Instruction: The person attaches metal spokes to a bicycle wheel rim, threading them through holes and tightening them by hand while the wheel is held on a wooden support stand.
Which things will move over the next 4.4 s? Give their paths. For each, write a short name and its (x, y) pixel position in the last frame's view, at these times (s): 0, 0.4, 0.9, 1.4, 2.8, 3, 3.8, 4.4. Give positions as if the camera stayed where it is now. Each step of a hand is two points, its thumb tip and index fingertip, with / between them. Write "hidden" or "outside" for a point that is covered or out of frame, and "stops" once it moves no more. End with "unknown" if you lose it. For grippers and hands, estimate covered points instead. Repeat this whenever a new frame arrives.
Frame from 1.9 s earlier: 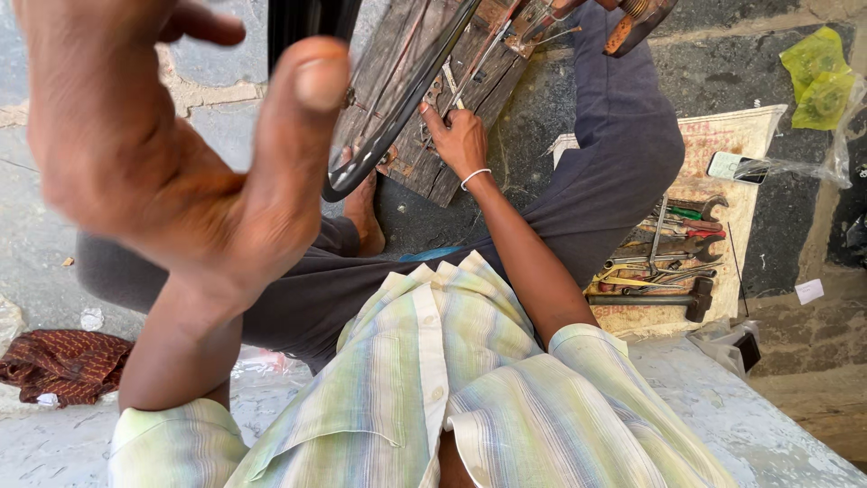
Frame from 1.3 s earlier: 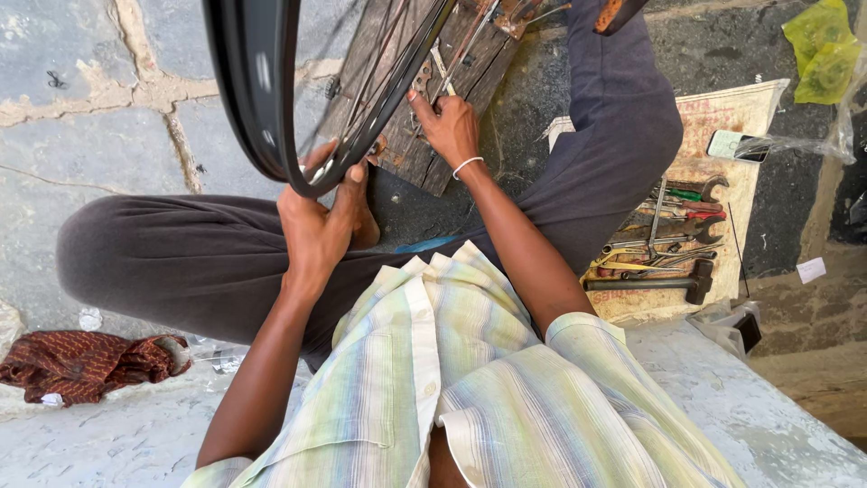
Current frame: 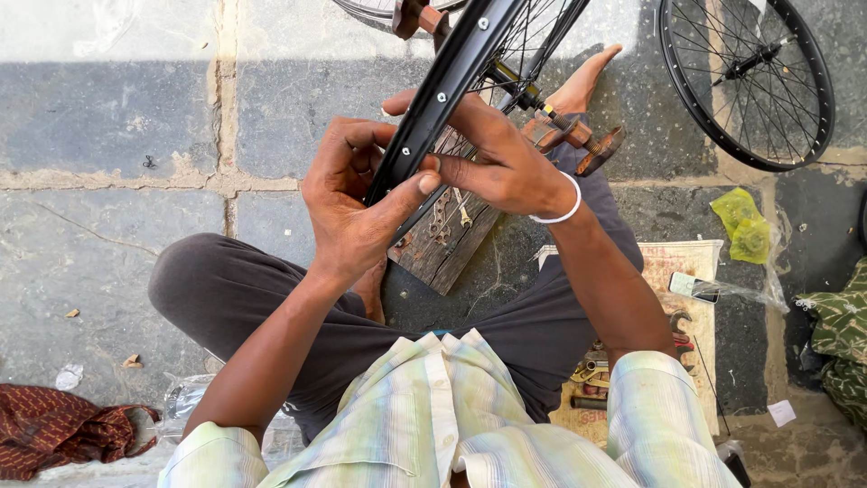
black spoked bicycle wheel: (477, 81) (484, 82) (467, 106) (472, 90) (495, 88) (480, 114) (408, 167) (447, 160)
small round metal spoke key: hidden hidden (471, 158) hidden (475, 121) (475, 176) (476, 244) (478, 241)
left hand: (428, 181)/(397, 149) (437, 188)/(392, 120) (426, 218)/(370, 131) (437, 170)/(405, 129) (465, 166)/(424, 101) (470, 154)/(430, 81) (353, 114)/(356, 123) (405, 188)/(403, 185)
right hand: (419, 172)/(396, 114) (401, 155)/(434, 124) (458, 169)/(488, 142) (435, 160)/(419, 102) (455, 119)/(487, 95) (459, 129)/(460, 103) (480, 236)/(477, 244) (482, 235)/(480, 243)

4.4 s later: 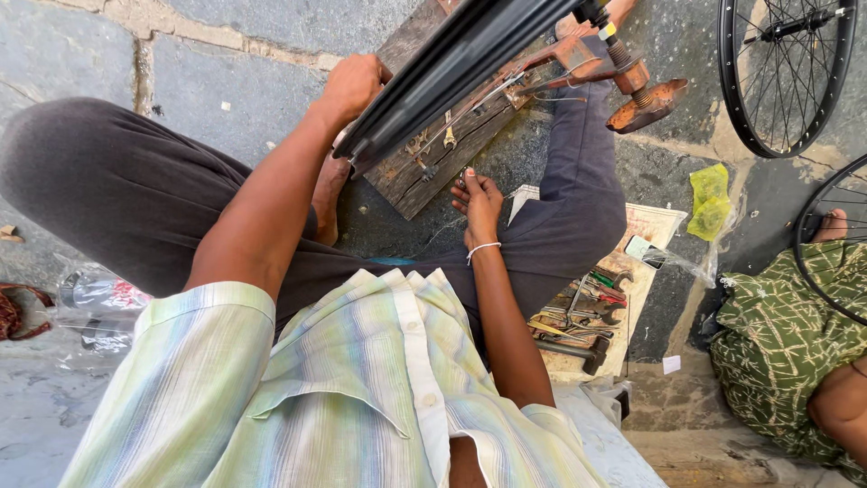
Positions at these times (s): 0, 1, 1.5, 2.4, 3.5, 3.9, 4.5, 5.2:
black spoked bicycle wheel: (454, 65) (456, 73) (447, 78) (419, 94) (505, 89) (417, 93) (471, 86) (677, 40)
small round metal spoke key: (465, 175) (442, 144) (428, 124) (428, 128) (430, 125) (427, 126) (415, 150) hidden
right hand: (471, 170)/(465, 177) (428, 137)/(435, 124) (422, 137)/(427, 125) (424, 138)/(427, 128) (424, 137)/(428, 127) (422, 138)/(426, 128) (411, 171)/(426, 149) (521, 116)/(593, 75)

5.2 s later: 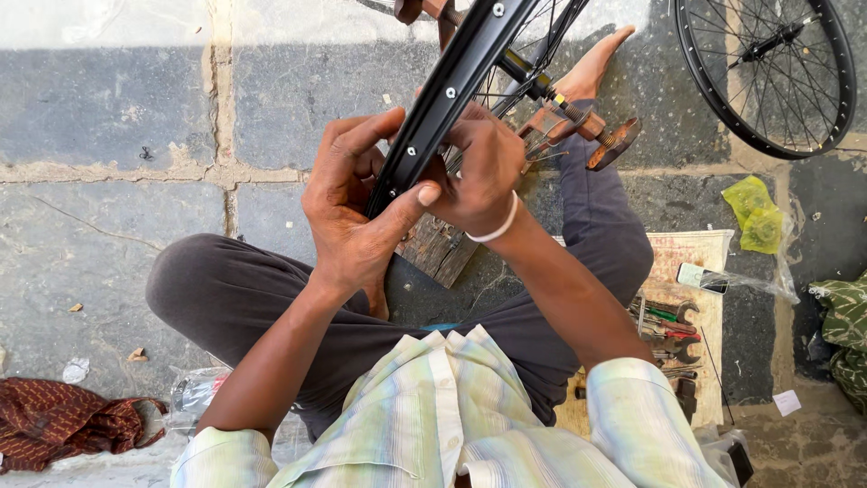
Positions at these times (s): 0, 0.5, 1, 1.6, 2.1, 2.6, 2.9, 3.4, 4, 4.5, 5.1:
black spoked bicycle wheel: (474, 79) (465, 78) (473, 72) (474, 80) (476, 94) (410, 155) (404, 157) (389, 174) (393, 168) (413, 158) (471, 103)
small round metal spoke key: hidden hidden hidden hidden hidden (461, 208) hidden hidden hidden (448, 211) (450, 145)
left hand: (431, 188)/(393, 122) (426, 188)/(388, 119) (438, 183)/(404, 119) (438, 183)/(405, 125) (460, 144)/(420, 69) (304, 207)/(328, 216) (298, 215)/(315, 216) (377, 252)/(369, 238) (384, 241)/(374, 228) (332, 242)/(310, 205) (424, 197)/(389, 131)
right hand: (400, 153)/(428, 115) (419, 169)/(408, 106) (406, 121)/(422, 83) (425, 164)/(415, 105) (451, 106)/(453, 82) (452, 210)/(460, 229) (424, 206)/(446, 233) (420, 206)/(442, 233) (420, 205)/(443, 233) (428, 213)/(447, 218) (428, 162)/(442, 124)

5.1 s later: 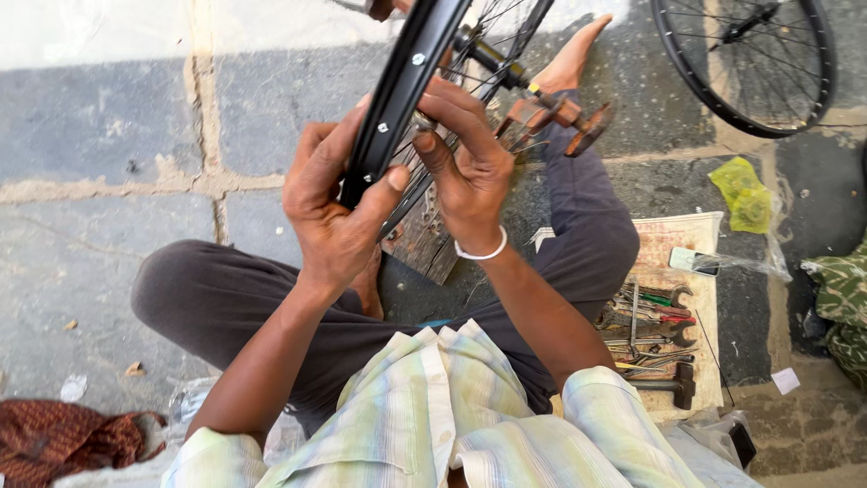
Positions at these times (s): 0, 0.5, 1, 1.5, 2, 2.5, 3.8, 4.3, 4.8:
black spoked bicycle wheel: (440, 79) (453, 81) (465, 81) (429, 127) (381, 169) (344, 176) (420, 149) (374, 160) (377, 160)
small round metal spoke key: (423, 122) (460, 136) (485, 145) (503, 151) hidden hidden hidden hidden (443, 213)
left hand: (400, 176)/(360, 110) (411, 178)/(383, 132) (439, 174)/(411, 100) (324, 188)/(340, 160) (315, 218)/(327, 225) (371, 244)/(369, 244) (400, 165)/(375, 136) (384, 233)/(365, 218) (368, 241)/(350, 222)
right hand: (402, 141)/(413, 101) (406, 163)/(389, 109) (408, 156)/(434, 117) (497, 167)/(494, 165) (428, 206)/(449, 232) (421, 204)/(446, 229) (423, 204)/(447, 229) (421, 205)/(444, 230) (426, 206)/(445, 217)

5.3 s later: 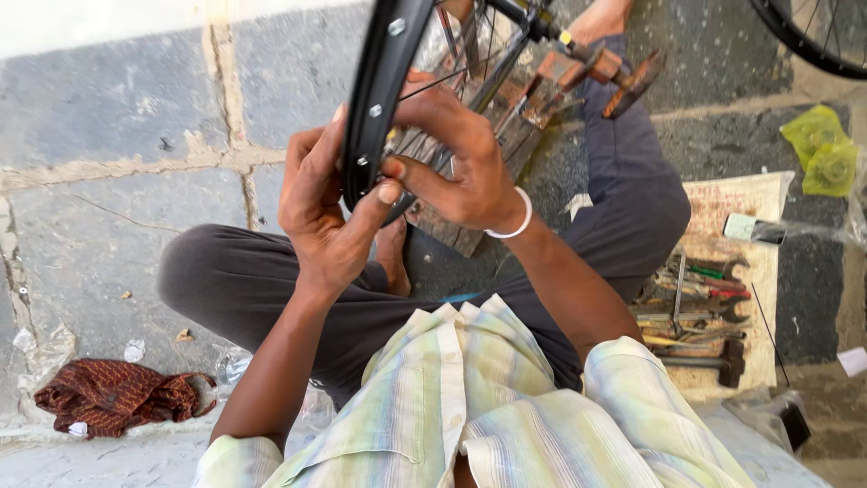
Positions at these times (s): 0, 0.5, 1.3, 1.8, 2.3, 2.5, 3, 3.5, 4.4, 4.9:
black spoked bicycle wheel: (433, 79) (453, 47) (471, 72) (393, 116) (370, 140) (368, 143) (371, 142) (376, 139) (383, 121) (376, 137)
small round metal spoke key: (392, 141) hidden hidden (469, 171) hidden hidden hidden hidden hidden hidden
left hand: (391, 193)/(351, 137) (401, 171)/(362, 112) (451, 108)/(405, 16) (269, 163)/(294, 155) (342, 208)/(343, 208) (363, 211)/(364, 208) (382, 217)/(367, 200) (383, 215)/(372, 201) (370, 157)/(325, 119) (387, 214)/(371, 198)
right hand: (383, 168)/(374, 116) (375, 132)/(391, 91) (422, 92)/(444, 49) (461, 169)/(470, 184) (429, 168)/(458, 196) stops

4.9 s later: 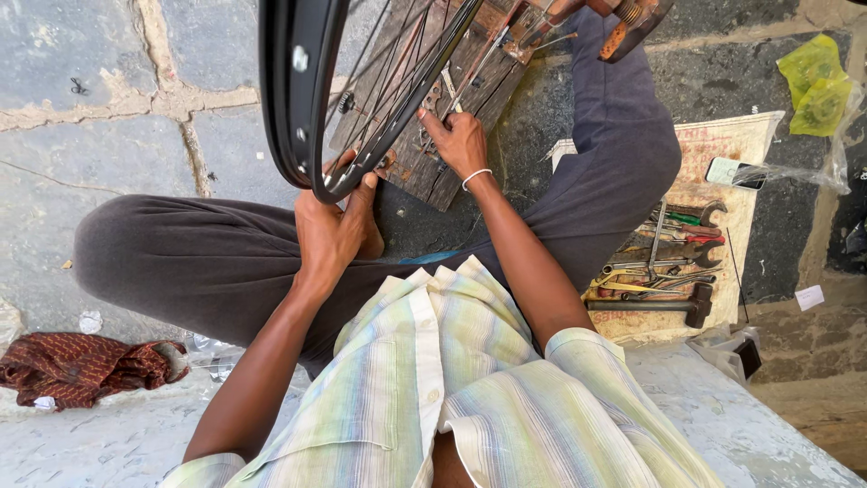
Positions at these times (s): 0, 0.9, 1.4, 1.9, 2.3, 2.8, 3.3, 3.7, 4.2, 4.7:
black spoked bicycle wheel: (352, 79) outside (452, 3) (458, 18) (408, 69) (364, 84) (349, 93) (353, 89) (374, 81) (373, 80)
left hand: (369, 175)/(350, 154) (391, 157)/(312, 66) (393, 163)/(333, 80) (420, 131)/(355, 12) (292, 162)/(325, 133) (275, 157)/(289, 154) (380, 183)/(349, 152) (376, 181)/(356, 157) (309, 165)/(256, 120) (366, 158)/(326, 130)
right hand: (421, 111)/(450, 141) (386, 145)/(347, 65) (359, 105)/(377, 51) (384, 109)/(413, 37) (523, 90)/(518, 77) (427, 115)/(459, 144) stops

